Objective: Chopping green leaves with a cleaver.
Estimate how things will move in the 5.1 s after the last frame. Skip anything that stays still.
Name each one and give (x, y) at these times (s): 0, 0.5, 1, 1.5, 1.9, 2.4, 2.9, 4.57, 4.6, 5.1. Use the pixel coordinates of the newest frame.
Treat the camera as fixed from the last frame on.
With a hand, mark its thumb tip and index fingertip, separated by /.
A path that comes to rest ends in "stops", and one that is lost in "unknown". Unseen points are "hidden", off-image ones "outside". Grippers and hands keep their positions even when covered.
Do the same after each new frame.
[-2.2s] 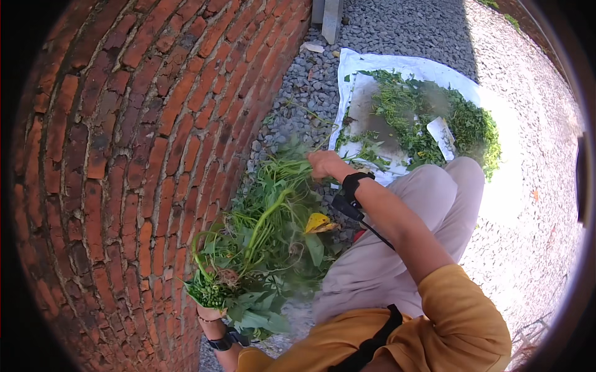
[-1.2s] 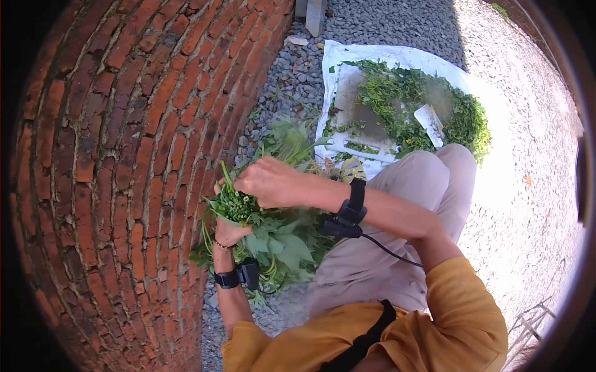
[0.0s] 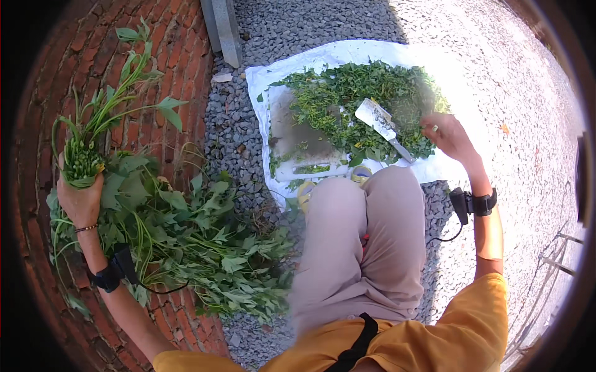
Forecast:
steel cleaver: (382, 125) (380, 125) (368, 109) (334, 109) (326, 112) (325, 119) (320, 118) (370, 116) (370, 119) (345, 124)
bunch of long leafy green stems: (126, 191) (272, 144) (276, 144) (269, 151) (270, 153) (268, 153) (268, 153) (271, 146) (271, 145) (275, 137)
left hand: (97, 170)/(68, 148) (299, 146)/(302, 129) (303, 153)/(304, 135) (304, 160)/(302, 144) (306, 161)/(303, 145) (308, 158)/(303, 142) (306, 161)/(303, 144) (306, 155)/(308, 125) (306, 155)/(309, 124) (309, 143)/(309, 112)
right hand: (426, 132)/(425, 126) (395, 155)/(400, 140) (379, 141)/(381, 134) (344, 129)/(350, 126) (338, 132)/(345, 131) (338, 138)/(344, 136) (333, 138)/(339, 135) (378, 144)/(382, 145) (379, 147)/(383, 148) (358, 150)/(364, 149)

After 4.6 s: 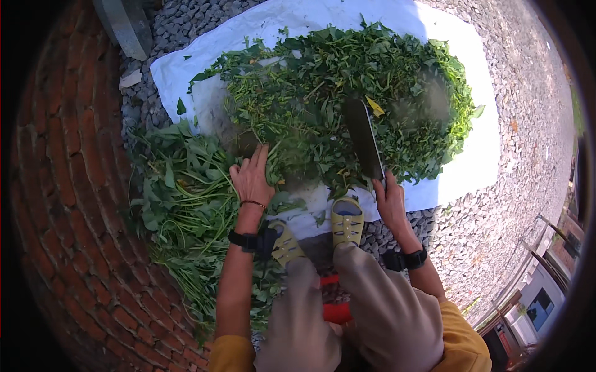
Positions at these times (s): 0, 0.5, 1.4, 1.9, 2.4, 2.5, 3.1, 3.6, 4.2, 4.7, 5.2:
steel cleaver: (366, 139) (324, 147) (330, 114) (324, 128) (288, 120) (287, 117) (285, 102) (289, 90) (324, 67) (315, 75) (288, 136)
bunch of long leafy green stems: (212, 186) (213, 183) (210, 181) (219, 174) (214, 175) (213, 175) (214, 174) (214, 175) (215, 178) (216, 179) (211, 182)
left hand: (265, 184)/(264, 140) (267, 175)/(260, 127) (259, 181)/(250, 149) (280, 162)/(274, 135) (281, 160)/(273, 139) (282, 160)/(274, 140) (284, 162)/(274, 141) (285, 162)/(274, 142) (286, 162)/(274, 142) (288, 162)/(275, 143) (280, 180)/(252, 137)
right hand: (374, 179)/(379, 177) (343, 183)/(352, 178) (354, 144)/(364, 141) (349, 159)/(357, 156) (314, 144)/(325, 139) (314, 145)/(326, 140) (314, 137)/(326, 132) (319, 145)/(330, 137) (319, 148)/(329, 140) (312, 154)/(324, 147) (310, 166)/(322, 163)

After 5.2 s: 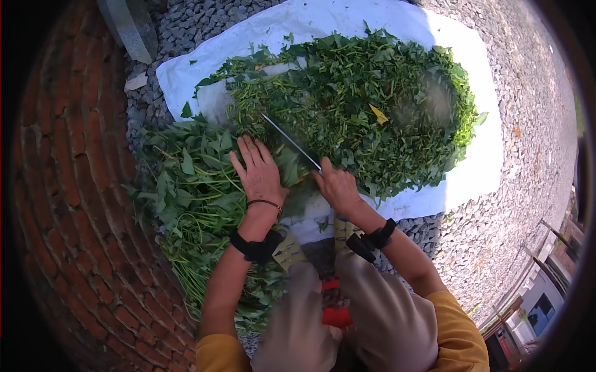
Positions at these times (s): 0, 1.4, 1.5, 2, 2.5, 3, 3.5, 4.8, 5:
steel cleaver: (292, 142) (280, 90) (293, 121) (290, 150) (298, 153) (298, 153) (298, 151) (334, 72) (301, 88)
bunch of long leafy green stems: (216, 186) (211, 188) (211, 186) (211, 188) (213, 188) (203, 196) (206, 196) (218, 196) (221, 199)
left hand: (284, 185)/(257, 143) (279, 176)/(267, 157) (279, 175)/(267, 158) (278, 174)/(267, 160) (278, 171)/(266, 158) (282, 204)/(254, 145) (262, 191)/(257, 145) (268, 159)/(246, 144) (270, 159)/(254, 149)
right hand: (314, 172)/(325, 169) (312, 167)/(325, 159) (305, 176)/(318, 169) (307, 187)/(316, 181) (307, 183)/(317, 177) (311, 189)/(320, 183) (313, 186)/(324, 182) (340, 150)/(349, 145) (312, 149)/(322, 143)

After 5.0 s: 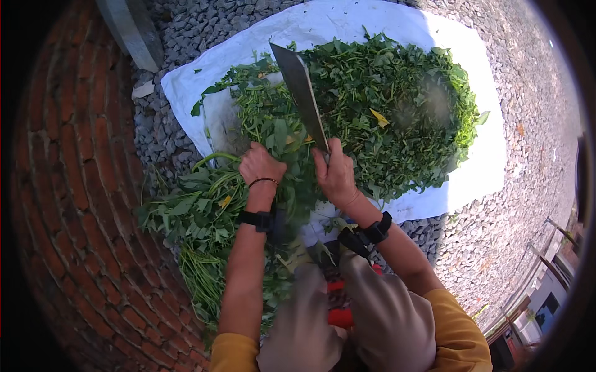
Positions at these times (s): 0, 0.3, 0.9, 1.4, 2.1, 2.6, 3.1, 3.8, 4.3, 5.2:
steel cleaver: (303, 95) (303, 87) (332, 78) (320, 114) (293, 90) (305, 119) (287, 122) (290, 99) (311, 104) (302, 131)
bunch of long leafy green stems: (228, 203) (230, 204) (231, 203) (219, 196) (225, 188) (231, 190) (230, 192) (230, 190) (225, 191) (237, 195)
left hand: (275, 163)/(259, 154) (274, 163)/(261, 156) (274, 164)/(263, 156) (272, 166)/(256, 155) (285, 176)/(282, 150) (286, 176)/(287, 155) (287, 175)/(287, 157) (290, 178)/(288, 158) (279, 163)/(272, 146) (287, 155)/(274, 145)
right hand: (314, 153)/(324, 148) (319, 149)/(330, 145) (307, 157)/(321, 153) (331, 158)/(340, 155) (332, 147)/(344, 138) (340, 160)/(348, 149) (330, 170)/(341, 161) (327, 163)/(337, 155) (340, 150)/(349, 146) (316, 161)/(328, 158)

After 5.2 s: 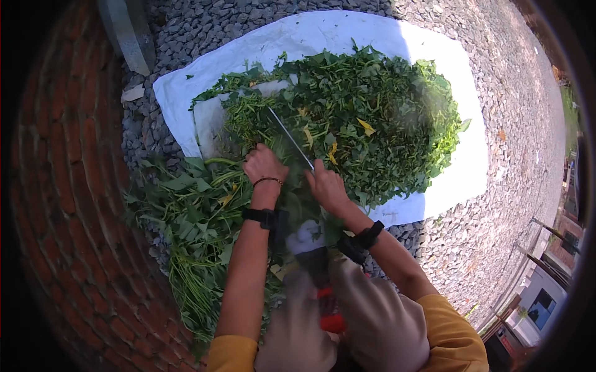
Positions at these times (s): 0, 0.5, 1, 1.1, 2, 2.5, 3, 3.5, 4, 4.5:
steel cleaver: (292, 139) (297, 149) (371, 136) (376, 145) (375, 149) (374, 144) (376, 147) (376, 147) (374, 147) (356, 152)
bunch of long leafy green stems: (225, 203) (225, 203) (209, 205) (198, 202) (206, 210) (208, 210) (215, 202) (215, 205) (220, 199) (223, 187)
left hand: (275, 163)/(262, 153) (277, 170)/(262, 154) (260, 173)/(242, 149) (247, 170)/(226, 144) (210, 198)/(187, 161) (211, 204)/(189, 166) (229, 205)/(221, 170) (230, 213)/(219, 177) (249, 199)/(239, 161) (277, 172)/(275, 145)
right hand: (304, 169)/(316, 166) (305, 184)/(317, 181) (382, 180)/(392, 173) (388, 180)/(398, 172) (295, 171)/(291, 152) (381, 179)/(386, 167) (337, 168)/(336, 141) (302, 159)/(281, 140) (387, 192)/(397, 178) (370, 190)/(378, 187)

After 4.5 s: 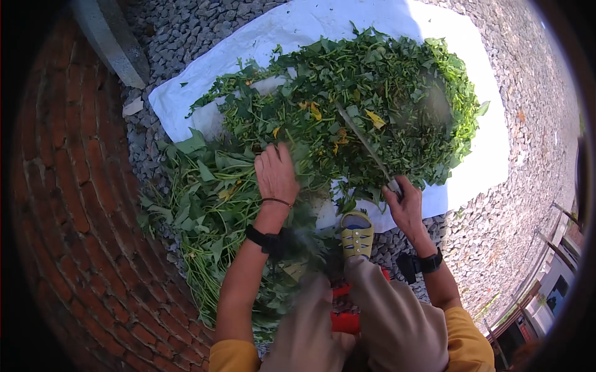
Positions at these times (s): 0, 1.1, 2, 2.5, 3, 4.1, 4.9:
steel cleaver: (366, 147) (271, 88) (277, 95) (287, 89) (303, 124) (364, 79) (364, 79)
bunch of long leafy green stems: (229, 193) (222, 190) (227, 198) (227, 199) (227, 200) (217, 209) (221, 200)
left hand: (285, 173)/(279, 146) (283, 162)/(271, 144) (283, 162)/(269, 144) (285, 161)/(269, 145) (284, 164)/(270, 146) (286, 188)/(263, 157) (292, 186)/(271, 151)
right hand: (384, 188)/(393, 184) (310, 159)/(323, 153) (322, 158)/(336, 156) (327, 159)/(339, 159) (337, 169)/(348, 166) (332, 123)/(336, 123) (416, 86)/(420, 65)

